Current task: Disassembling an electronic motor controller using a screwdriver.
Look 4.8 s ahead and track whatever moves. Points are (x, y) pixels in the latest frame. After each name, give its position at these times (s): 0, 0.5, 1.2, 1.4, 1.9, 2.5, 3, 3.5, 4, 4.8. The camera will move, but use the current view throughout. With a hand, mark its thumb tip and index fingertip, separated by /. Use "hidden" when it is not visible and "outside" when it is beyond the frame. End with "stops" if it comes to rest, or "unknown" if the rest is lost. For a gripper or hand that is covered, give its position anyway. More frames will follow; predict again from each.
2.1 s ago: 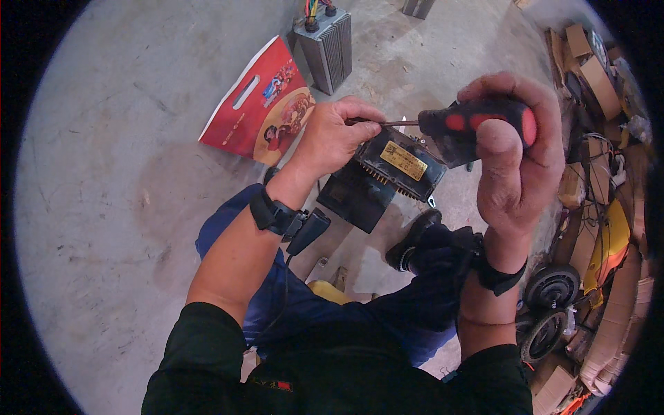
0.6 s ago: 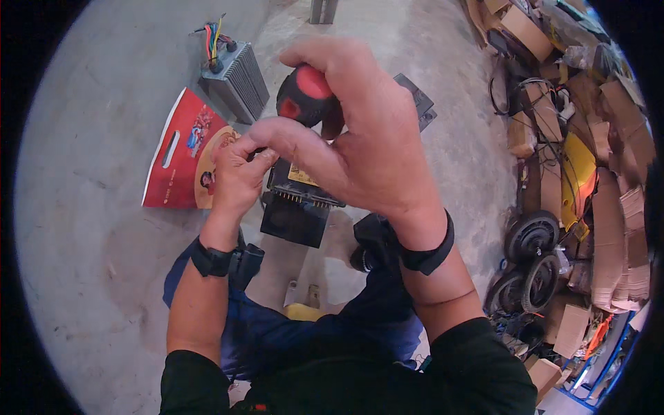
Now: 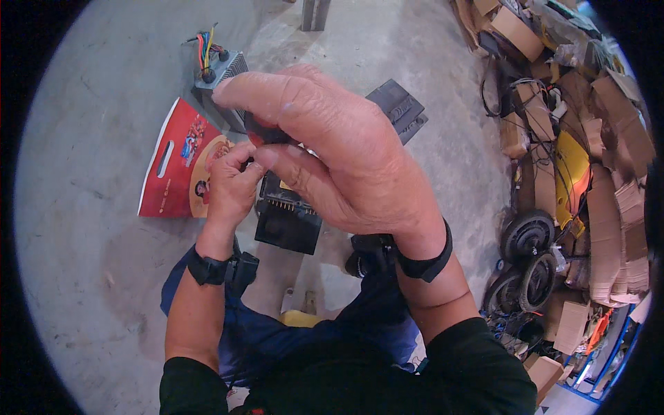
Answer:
red and black screwdriver: (269, 129) (267, 134) (278, 128) (273, 133) (287, 124) (288, 127) (255, 122) (257, 119) (242, 123) (249, 122)
black motor controller with yellow label: (284, 193) (285, 194) (314, 183) stops
right hand: (263, 155)/(237, 102) (241, 167)/(235, 98) (275, 151)/(280, 65) (268, 154)/(271, 66) (271, 143)/(294, 76) (285, 141)/(282, 82) (252, 130)/(250, 54) (270, 111)/(252, 49) (260, 126)/(245, 54) (256, 129)/(253, 44)

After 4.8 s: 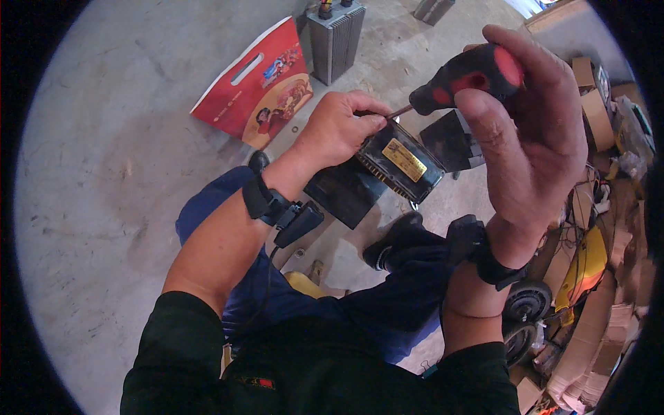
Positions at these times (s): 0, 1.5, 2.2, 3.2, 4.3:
red and black screwdriver: (454, 85) (454, 88) (489, 94) (515, 170) (514, 162)
left hand: (381, 123)/(385, 115) (380, 119)/(385, 115) (378, 123)/(383, 116) (363, 107)/(366, 103) (364, 98)/(364, 97)
right hand: (465, 97)/(496, 27) (424, 103)/(467, 23) (515, 93)/(546, 39) (517, 170)/(528, 166) (517, 161)/(526, 156)

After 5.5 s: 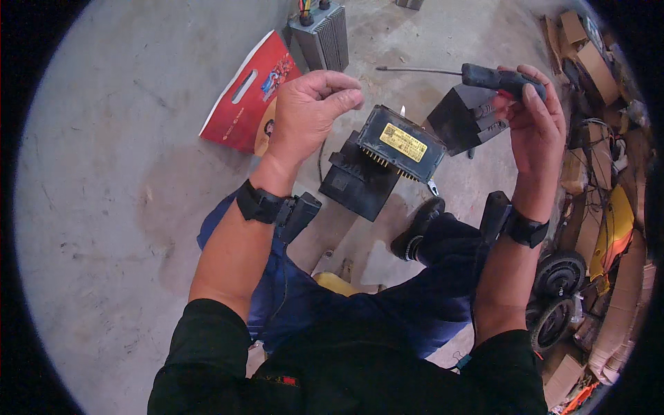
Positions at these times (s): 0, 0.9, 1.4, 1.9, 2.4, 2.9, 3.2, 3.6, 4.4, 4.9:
red and black screwdriver: (475, 75) (488, 81) (498, 102) (506, 106) (505, 105) (502, 104) (504, 103) (506, 105) (522, 118) (535, 147)
black motor controller with yellow label: (402, 145) (405, 148) (421, 161) (422, 161) (424, 162) (423, 161) (425, 162) (427, 163) (423, 158) (416, 162)
left hand: (357, 95)/(356, 87) (385, 139)/(394, 128) (425, 148)/(440, 143) (426, 146)/(437, 142) (426, 142)/(440, 141) (427, 142)/(439, 140) (429, 141)/(440, 139) (427, 141)/(438, 139) stops
right hand: (530, 87)/(520, 66) (531, 92)/(522, 81) (534, 102)/(528, 97) (540, 106)/(536, 107) (538, 106)/(535, 103) (536, 105)/(532, 99) (539, 105)/(534, 101) (541, 105)/(536, 102) (554, 122)/(553, 115) (571, 153)/(569, 123)

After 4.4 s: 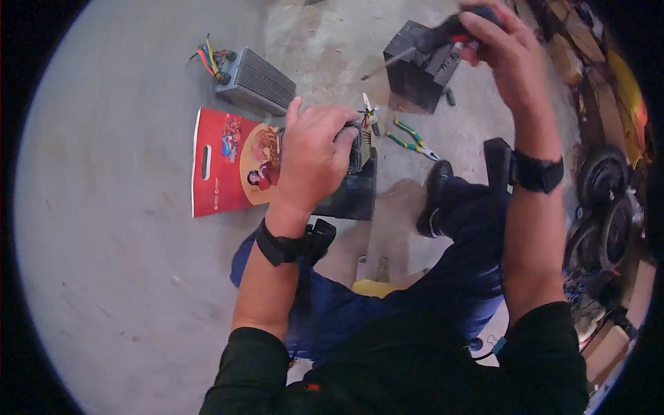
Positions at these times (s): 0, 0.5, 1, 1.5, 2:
red and black screwdriver: (431, 40) (434, 67) (421, 68) (416, 70) (386, 72)
right hand: (465, 19)/(465, 12) (479, 40)/(455, 5) (457, 39)/(437, 7) (448, 42)/(429, 7) (370, 87)/(380, 1)

